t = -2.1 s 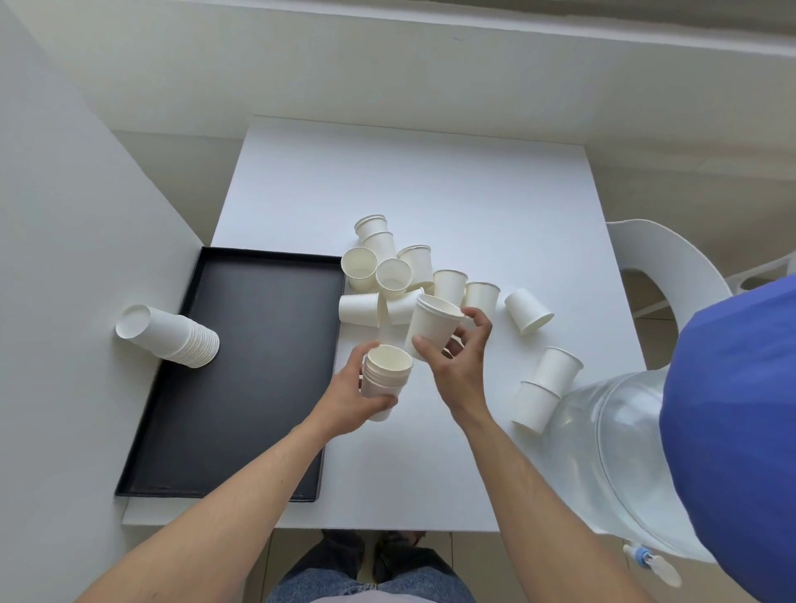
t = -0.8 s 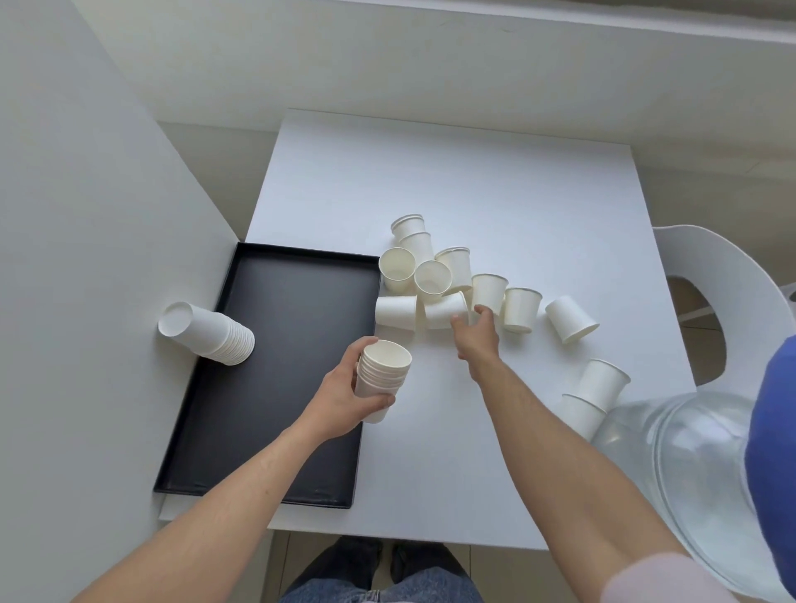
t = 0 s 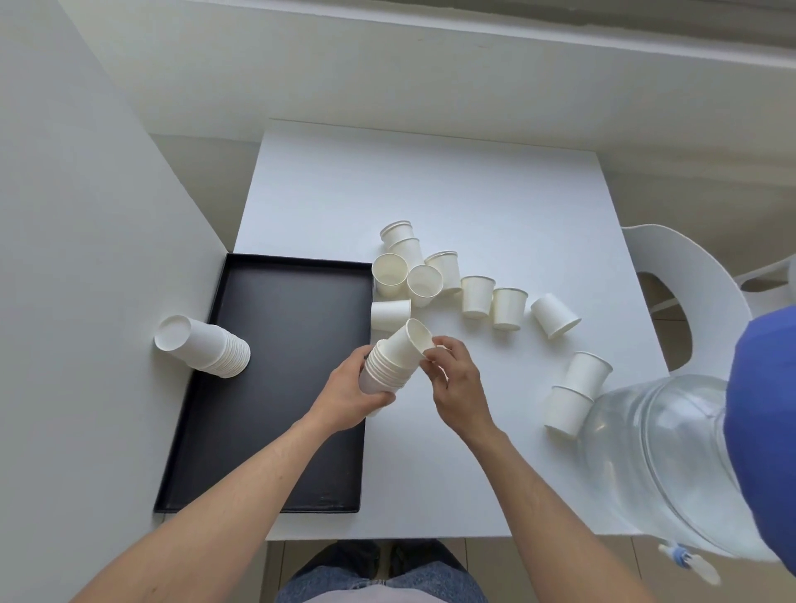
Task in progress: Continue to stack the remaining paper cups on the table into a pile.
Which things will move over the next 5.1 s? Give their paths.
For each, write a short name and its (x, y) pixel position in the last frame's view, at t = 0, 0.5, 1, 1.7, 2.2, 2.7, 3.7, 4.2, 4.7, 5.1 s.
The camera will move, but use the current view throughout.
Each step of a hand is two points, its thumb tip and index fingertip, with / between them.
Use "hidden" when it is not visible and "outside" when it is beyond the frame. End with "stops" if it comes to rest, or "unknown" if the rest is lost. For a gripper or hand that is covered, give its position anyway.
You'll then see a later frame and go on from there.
stack of white paper cups: (382, 375) (377, 372) (362, 374) (414, 375) (470, 377) (495, 387) (477, 376) (461, 375) (447, 375) (428, 363)
white paper cup: (405, 344) (386, 355) hidden hidden hidden hidden hidden hidden hidden hidden
white paper cup: (391, 315) (391, 315) (392, 315) (456, 345) (488, 368) hidden hidden hidden hidden hidden
pair of white paper cups: (577, 393) (577, 393) (577, 393) (577, 393) (577, 393) (577, 393) (554, 399) (545, 356) (520, 324) (449, 347)
left hand: (394, 396)/(383, 349) (388, 395)/(379, 350) (369, 401)/(358, 353) (417, 401)/(410, 356) (474, 407)/(466, 365) (495, 415)/(489, 373) (481, 404)/(471, 362) (467, 406)/(453, 362) (457, 404)/(439, 358) (447, 392)/(422, 348)
right hand: (428, 363)/(422, 358) (396, 372)/(391, 353) (402, 328)/(405, 326) (471, 358)/(471, 364) (490, 392)/(491, 377) (550, 374)/(604, 342) (537, 395)/(565, 377) (519, 344)/(564, 333) (480, 320)/(537, 306) (429, 354)/(453, 329)

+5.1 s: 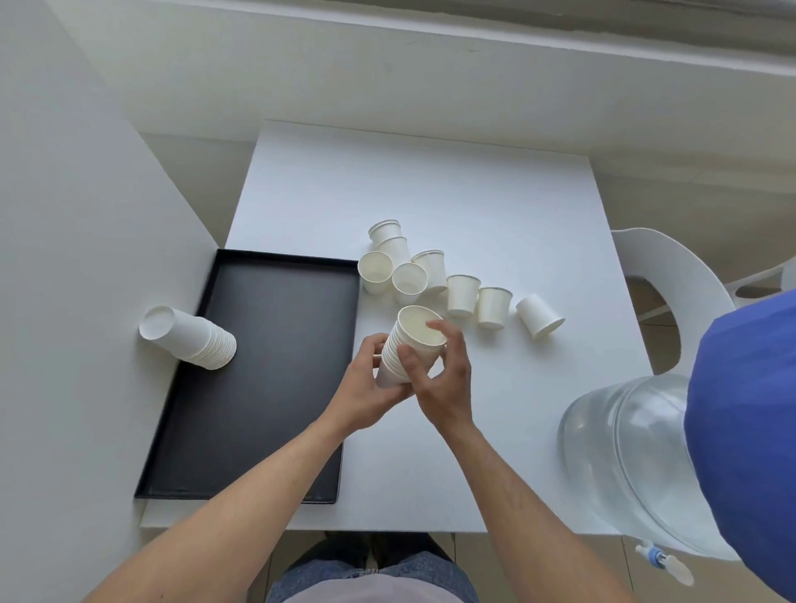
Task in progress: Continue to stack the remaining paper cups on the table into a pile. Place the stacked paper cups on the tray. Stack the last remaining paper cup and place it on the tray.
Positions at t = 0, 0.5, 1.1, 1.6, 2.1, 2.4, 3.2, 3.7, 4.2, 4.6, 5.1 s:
stack of white paper cups: (402, 356) (358, 356) (227, 396) (176, 390) (170, 384) (165, 383) (181, 374) stops
white paper cup: (409, 282) (409, 282) (409, 282) (409, 282) (409, 282) (409, 282) (409, 282) (409, 285) (401, 310) (428, 328) (429, 333)
white paper cup: (493, 307) (493, 307) (493, 307) (493, 307) (493, 307) (493, 307) (493, 307) (491, 303) (495, 327) (447, 361) (432, 348)
left hand: (419, 384)/(398, 341) (365, 386)/(339, 343) (243, 409)/(184, 384) (187, 400)/(140, 373) (174, 410)/(143, 376) (190, 401)/(154, 369) (414, 332)/(406, 297) (400, 300)/(405, 299) (394, 313)/(397, 318) (410, 324)/(416, 321) (414, 325)/(419, 312)
right hand: (401, 345)/(427, 323) (367, 347)/(383, 334) (260, 379)/(264, 358) (187, 409)/(180, 387) (193, 419)/(182, 389) (224, 413)/(206, 399) (481, 333)/(495, 317) (486, 319)/(502, 286) (484, 334)/(515, 313) (443, 381)/(455, 344) (422, 361)/(437, 331)

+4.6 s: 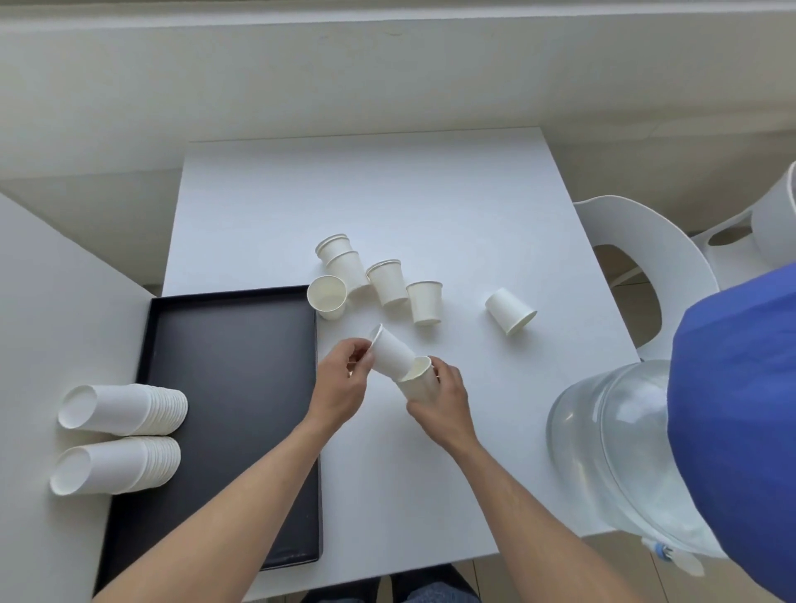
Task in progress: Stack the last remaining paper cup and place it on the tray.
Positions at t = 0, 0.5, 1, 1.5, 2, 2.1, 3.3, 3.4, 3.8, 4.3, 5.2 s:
white paper cup: (419, 380) (399, 371) (404, 363) (395, 355) (398, 343) (399, 341) (405, 355) (406, 356) (419, 352) (442, 360) (441, 368)
white paper cup: (327, 297) (327, 297) (327, 302) (384, 334) hidden hidden hidden hidden hidden hidden hidden
nested white paper cups: (342, 261) (342, 261) (342, 261) (342, 261) (342, 261) (342, 263) (385, 318) (390, 323) (410, 329) hidden hidden
white paper cup: (388, 282) (388, 282) (388, 282) (388, 282) (388, 282) (388, 282) (388, 282) (388, 282) (388, 282) (391, 281) (430, 323)
left hand: (369, 353)/(374, 349) (373, 353)/(377, 337) (324, 313)/(325, 323) (372, 337)/(380, 345) (346, 277)/(326, 261) (346, 264)/(311, 239) (382, 318)/(381, 319) (390, 326)/(393, 322) (421, 336)/(418, 342) (391, 274)/(379, 254) (412, 318)/(413, 326)
right hand: (416, 405)/(423, 362) (389, 390)/(402, 352) (397, 386)/(408, 348) (385, 375)/(395, 338) (388, 362)/(405, 329) (391, 361)/(406, 329) (397, 376)/(409, 337) (396, 376)/(407, 338) (403, 369)/(420, 334) (429, 379)/(450, 348) (427, 386)/(448, 355)

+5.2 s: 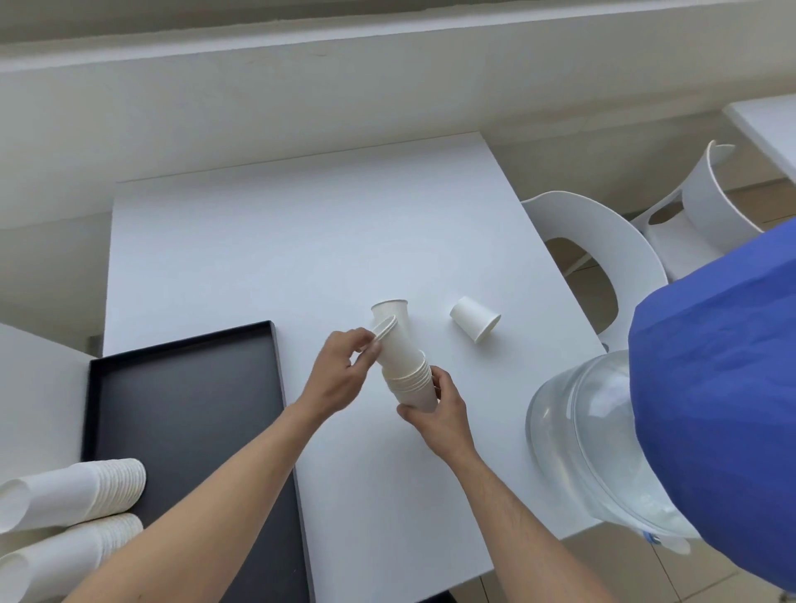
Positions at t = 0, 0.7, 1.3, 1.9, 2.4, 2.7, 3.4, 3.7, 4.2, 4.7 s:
white paper cup: (414, 388) (427, 387) (433, 391) (419, 375) (385, 383) (371, 398) (345, 408) (333, 420) (289, 447) (184, 485)
white paper cup: (392, 312) (388, 321) (398, 321) (414, 346) hidden hidden hidden hidden hidden hidden
white paper cup: (475, 318) (475, 318) (475, 318) (475, 318) (475, 318) (477, 316) (349, 354) (328, 385) hidden hidden
left hand: (377, 344)/(379, 351) (389, 327)/(375, 304) (382, 318)/(386, 321) (416, 372)/(404, 330) (406, 386)/(366, 337) (392, 404)/(351, 351) (368, 414)/(323, 362) (358, 423)/(318, 374) (296, 429)/(247, 411) (157, 487)/(190, 490)
right hand: (402, 410)/(419, 374) (415, 413)/(436, 379) (424, 419)/(442, 385) (406, 394)/(427, 364) (441, 363)/(455, 349) (470, 330)/(473, 331) (374, 356)/(371, 367) (344, 383)/(351, 389) (284, 458)/(300, 388) (186, 515)/(192, 459)

